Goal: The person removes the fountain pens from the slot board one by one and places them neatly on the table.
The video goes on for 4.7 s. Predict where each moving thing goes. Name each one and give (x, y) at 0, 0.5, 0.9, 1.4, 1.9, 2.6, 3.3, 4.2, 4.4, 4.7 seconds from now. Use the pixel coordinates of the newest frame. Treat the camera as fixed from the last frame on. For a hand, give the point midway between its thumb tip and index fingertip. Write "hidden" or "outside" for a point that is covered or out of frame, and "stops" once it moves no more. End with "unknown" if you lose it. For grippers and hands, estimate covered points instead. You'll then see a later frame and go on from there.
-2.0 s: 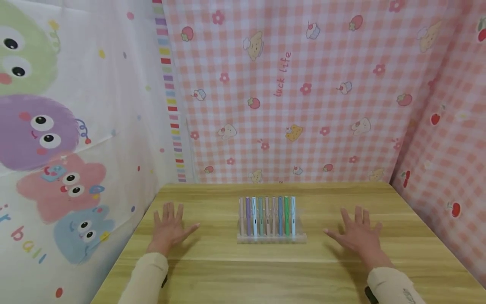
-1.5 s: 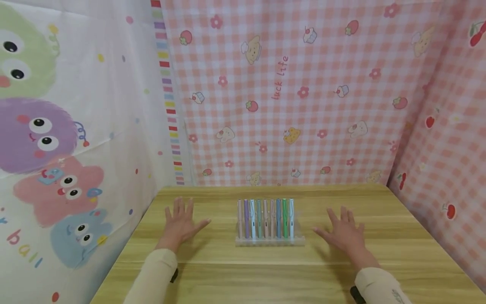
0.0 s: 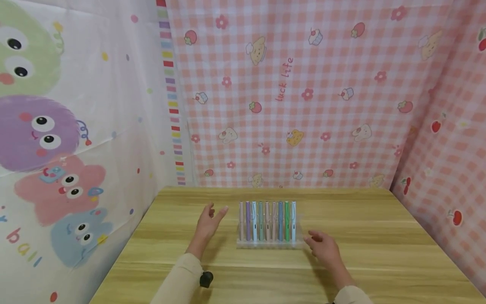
pale pink fountain pen: (242, 221) (242, 221) (242, 221) (242, 221) (242, 221) (233, 211) (214, 222) (215, 226) stops
left hand: (220, 202) (232, 213) (238, 219) (242, 219) (243, 223) (234, 213) (215, 224) (217, 224) stops

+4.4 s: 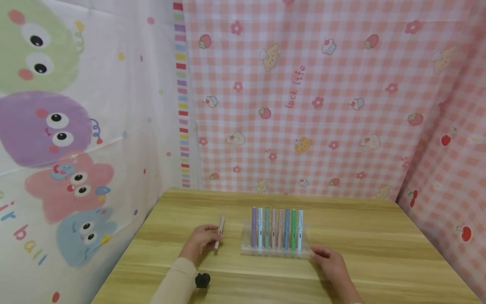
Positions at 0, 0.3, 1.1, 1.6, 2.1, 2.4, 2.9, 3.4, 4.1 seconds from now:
left hand: (221, 229) (221, 232) (221, 235) (219, 235) (216, 234) (216, 227) (236, 222) (248, 230) (254, 229)

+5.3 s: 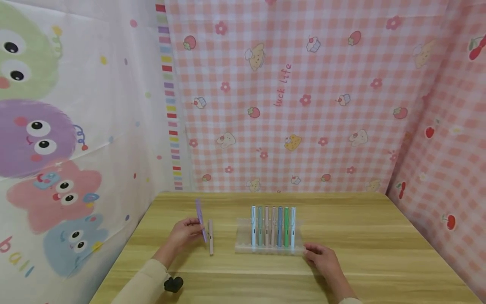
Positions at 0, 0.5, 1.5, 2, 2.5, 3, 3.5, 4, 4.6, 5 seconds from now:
purple fountain pen: (201, 221) (199, 234) (201, 238) stops
left hand: (204, 221) (202, 233) (203, 236) (202, 234) (201, 232) (216, 224) (236, 225) (247, 227) (252, 226) (253, 227)

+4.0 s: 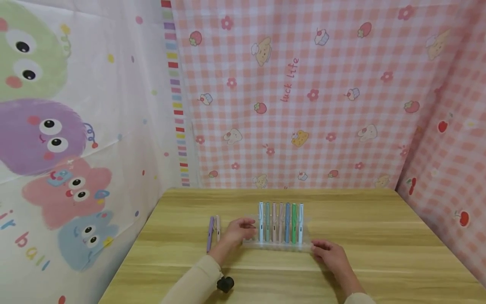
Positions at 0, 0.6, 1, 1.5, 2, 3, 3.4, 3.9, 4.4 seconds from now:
light blue fountain pen: (261, 222) (261, 222) (261, 223) (260, 217) (249, 206) (214, 205) (206, 210) (198, 216) (197, 222)
left hand: (254, 224) (260, 222) (260, 223) (259, 216) (249, 204) (215, 203) (207, 208) (200, 214) (199, 220)

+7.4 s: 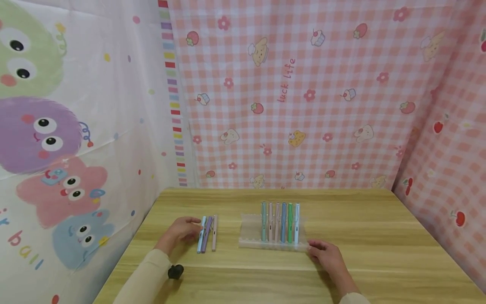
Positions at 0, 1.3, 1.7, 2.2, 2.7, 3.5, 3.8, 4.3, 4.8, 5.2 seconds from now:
left hand: (203, 222) (223, 215) (230, 213) (238, 213) (248, 219) (259, 222) (261, 221) (263, 222) (262, 221) (261, 216)

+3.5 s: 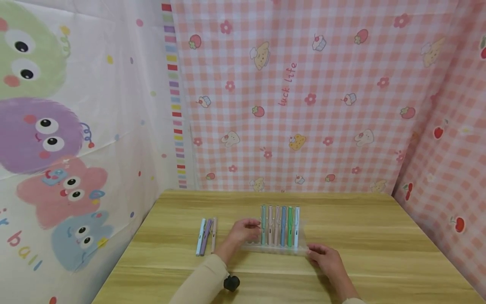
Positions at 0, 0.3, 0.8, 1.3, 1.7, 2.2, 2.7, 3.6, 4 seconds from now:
sage green fountain pen: (264, 225) (264, 225) (263, 225) (263, 223) (261, 220) (256, 218) (245, 212) (222, 210) (212, 213)
left hand: (259, 224) (261, 224) (262, 225) (262, 224) (260, 219) (255, 214) (244, 207) (222, 205) (213, 208)

